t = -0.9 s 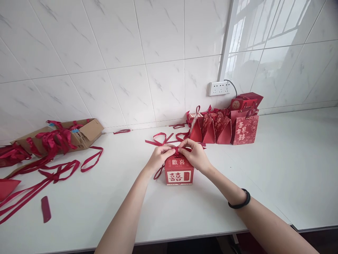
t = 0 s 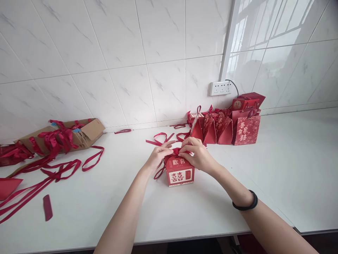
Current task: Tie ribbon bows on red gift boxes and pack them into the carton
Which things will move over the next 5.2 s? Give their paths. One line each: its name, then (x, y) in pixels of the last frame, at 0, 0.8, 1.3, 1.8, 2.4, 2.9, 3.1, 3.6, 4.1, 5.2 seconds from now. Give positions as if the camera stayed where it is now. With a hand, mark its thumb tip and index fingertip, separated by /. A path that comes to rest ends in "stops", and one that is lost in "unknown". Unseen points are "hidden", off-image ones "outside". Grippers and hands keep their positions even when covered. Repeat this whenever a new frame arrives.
left hand: (174, 151)/(173, 158) (169, 158)/(169, 158) (168, 148)/(160, 165) (174, 155)/(170, 156) (174, 153)/(170, 154) (176, 156)/(172, 158) (175, 156)/(170, 159) (175, 156)/(169, 161) (173, 155)/(165, 161) (168, 162)/(157, 162)
right hand: (180, 152)/(179, 156) (190, 150)/(188, 155) (186, 144)/(197, 161) (182, 149)/(192, 158) (180, 150)/(188, 152) (179, 155)/(176, 155) (180, 155)/(178, 156) (182, 151)/(183, 149) (182, 153)/(192, 161) (189, 157)/(199, 161)

